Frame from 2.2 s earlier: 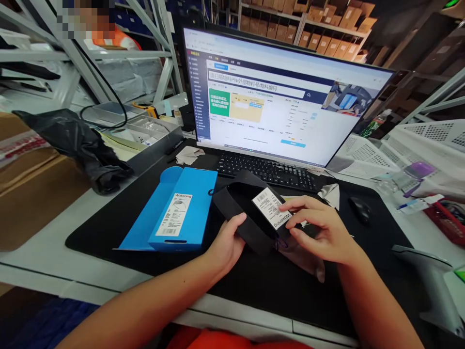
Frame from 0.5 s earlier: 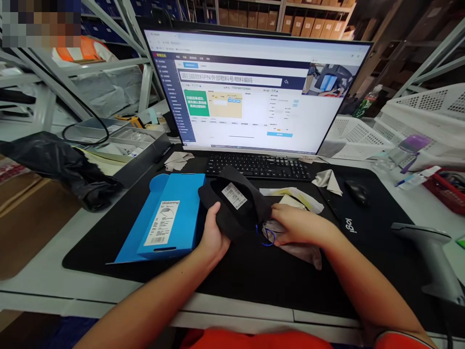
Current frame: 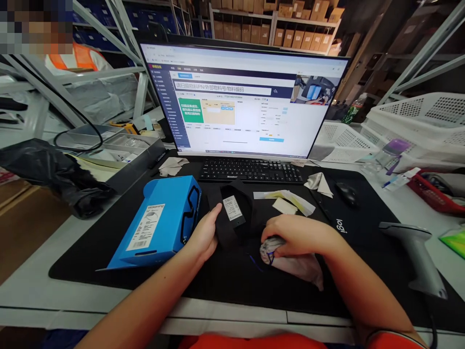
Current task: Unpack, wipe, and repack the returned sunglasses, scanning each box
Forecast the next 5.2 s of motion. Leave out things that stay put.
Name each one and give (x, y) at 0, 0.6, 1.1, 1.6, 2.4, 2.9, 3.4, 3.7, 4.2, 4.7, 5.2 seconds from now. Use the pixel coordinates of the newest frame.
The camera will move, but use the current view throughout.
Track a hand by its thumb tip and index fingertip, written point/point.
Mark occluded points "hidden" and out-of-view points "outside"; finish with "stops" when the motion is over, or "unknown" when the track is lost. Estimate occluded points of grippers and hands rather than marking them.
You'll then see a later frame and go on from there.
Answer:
black glasses holder sleeve: (232, 213) (231, 210) (231, 210) (229, 210) (224, 212) (228, 212) (226, 208) (227, 205) (229, 200) stops
small pale flat packet: (285, 207) (281, 202) (277, 203) (282, 205) (229, 201) (235, 205) (240, 208) (241, 198) stops
grey drawstring pouch: (292, 262) (287, 260) (287, 260) (287, 260) (287, 260) (287, 260) (287, 260) (287, 260) (288, 244) (329, 234) (260, 241)
left hand: (223, 204)/(231, 201) (217, 202)/(226, 197) (217, 201)/(224, 198) (217, 201)/(222, 199) (219, 202)/(225, 200) (219, 202)/(224, 198) (216, 201)/(224, 194) (218, 204)/(226, 195) (258, 262)/(260, 234) (255, 246)/(256, 228) (244, 247)/(252, 237)
right hand: (277, 256)/(263, 249) (288, 236)/(278, 226) (285, 208)/(282, 208) (282, 206)/(282, 204) (227, 206)/(226, 204) (237, 198)/(231, 193) (234, 192)/(229, 193) (271, 196)/(263, 189) (286, 240)/(285, 239) (324, 221)/(310, 220) (269, 232)/(253, 223)

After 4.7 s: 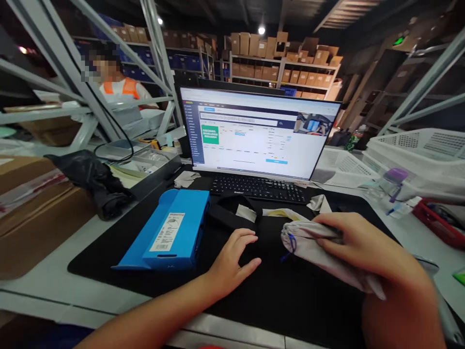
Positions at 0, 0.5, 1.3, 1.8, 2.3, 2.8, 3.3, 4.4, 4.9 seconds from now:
grey drawstring pouch: (327, 252) (260, 253) (254, 263) (255, 256) (252, 249) (248, 265) (251, 249) (244, 244) (259, 245)
left hand: (257, 259)/(258, 241) (246, 257)/(254, 248) (259, 286)/(248, 274) (247, 266)/(246, 265) (240, 260)/(233, 257) (255, 289)/(244, 262) (251, 271)/(239, 230) (244, 257)/(229, 224) (226, 247)/(238, 228)
right hand: (321, 239)/(308, 237) (270, 244)/(256, 234) (262, 274)/(254, 273) (276, 257)/(263, 258) (282, 254)/(281, 255) (256, 269)/(254, 261) (266, 243)/(262, 247) (275, 245)/(264, 248) (289, 237)/(286, 248)

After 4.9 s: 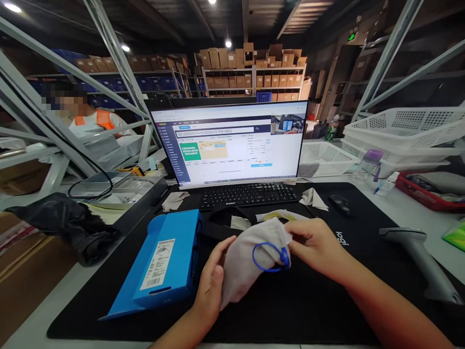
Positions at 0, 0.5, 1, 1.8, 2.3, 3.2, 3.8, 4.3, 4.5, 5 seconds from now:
grey drawstring pouch: (253, 256) (251, 245) (256, 276) (247, 281) stops
clear-framed glasses: hidden (303, 227) (288, 200) (251, 266) (258, 269) (220, 243) (266, 211) (263, 226) (261, 227) (255, 227)
left hand: (219, 266)/(232, 241) (223, 245)/(220, 243) (227, 271)/(239, 258) (251, 298)/(243, 269) (253, 297)/(249, 272) (214, 247)/(221, 243) (235, 239)/(226, 201) (244, 230)/(251, 212) (242, 232)/(250, 221) (238, 232)/(245, 222)
right hand: (282, 241)/(281, 252) (302, 223)/(302, 222) (309, 196)/(310, 193) (276, 264)/(289, 258) (275, 263)/(306, 260) (265, 266)/(254, 262) (299, 206)/(293, 207) (294, 211)/(289, 214) (293, 208)/(291, 206) (323, 176)/(324, 178)

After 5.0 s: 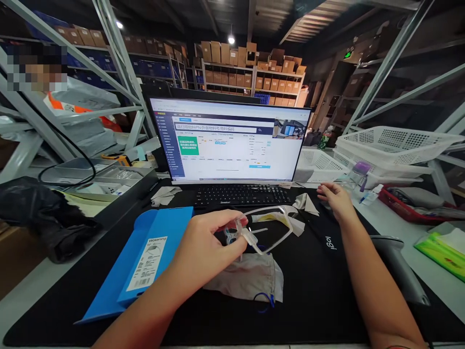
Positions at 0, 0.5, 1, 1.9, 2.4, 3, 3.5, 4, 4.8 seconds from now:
clear-framed glasses: (259, 230) (245, 212) (244, 211) (244, 207) (260, 217) (257, 214) (268, 220) (265, 220) (269, 215)
light grey cleaning cloth: (305, 204) (305, 204) (306, 203) (292, 196) (265, 238) (265, 245) (267, 229) (268, 228) (290, 215)
left hand: (241, 233)/(248, 224) (235, 219)/(234, 208) (233, 216)/(233, 207) (229, 216)/(235, 204) (243, 229)/(251, 209) (242, 226)/(248, 205) (266, 238)/(263, 215) (255, 235)/(259, 212) (261, 242)/(266, 220)
right hand: (318, 184)/(319, 185) (316, 177)/(319, 177) (310, 197)/(313, 195) (304, 183)/(301, 191) (281, 257)/(266, 255) (294, 251)/(285, 270) (266, 237)/(298, 256) (262, 235)/(288, 256) (287, 212)/(307, 230)

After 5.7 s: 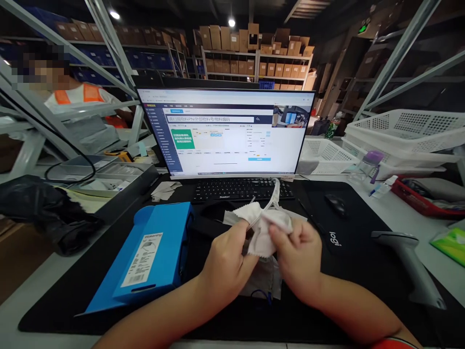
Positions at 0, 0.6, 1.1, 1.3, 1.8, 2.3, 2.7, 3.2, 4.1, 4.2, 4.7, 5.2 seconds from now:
clear-framed glasses: (262, 217) (256, 229) (261, 247) (263, 251) (267, 246) (264, 253) (267, 257) (267, 261) (261, 235) (261, 234) (247, 216) (260, 216)
light grey cleaning cloth: (263, 229) (291, 241) (322, 220) (286, 237) (276, 249) (278, 255) (281, 257) (277, 263) (334, 194) (331, 193) (299, 209) (260, 230)
left hand: (251, 239)/(255, 231) (239, 233)/(256, 201) (240, 243)/(274, 225) (243, 245)/(274, 231) (254, 240)/(261, 234) (255, 244)/(262, 235) (251, 245)/(261, 238) (257, 254)/(263, 250) (235, 231)/(245, 217) (235, 231)/(246, 217) (225, 223)/(232, 200) (247, 234)/(248, 214)
right hand: (268, 225)/(293, 249) (301, 250)/(338, 251) (329, 231)/(366, 243) (290, 248)/(326, 256) (268, 246)/(296, 251) (280, 261)/(312, 257) (288, 271)/(319, 252) (270, 267)/(303, 266) (340, 209)/(336, 215) (337, 214)/(335, 220) (310, 214)/(309, 213) (252, 240)/(277, 230)

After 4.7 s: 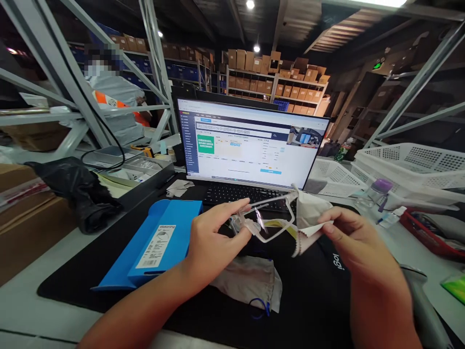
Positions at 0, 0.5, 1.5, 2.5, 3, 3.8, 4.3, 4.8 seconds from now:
clear-framed glasses: (263, 218) (274, 220) (276, 223) (276, 218) (278, 220) (276, 226) (273, 220) (263, 224)
light grey cleaning cloth: (310, 219) (272, 233) (284, 229) (272, 229) (272, 235) (289, 233) (271, 233) (317, 228)
left hand: (243, 221)/(251, 202) (260, 234)/(265, 216) (267, 240)/(271, 228) (267, 234)/(264, 220) (265, 234)/(264, 218) (262, 234)/(268, 223) (265, 231)/(265, 219) (246, 227)/(264, 208)
right hand: (319, 225)/(318, 225) (264, 241)/(287, 236) (295, 223)/(322, 246) (272, 232)/(304, 252) (267, 240)/(298, 263) (298, 220)/(319, 241) (275, 233)/(303, 255) (321, 218)/(355, 234)

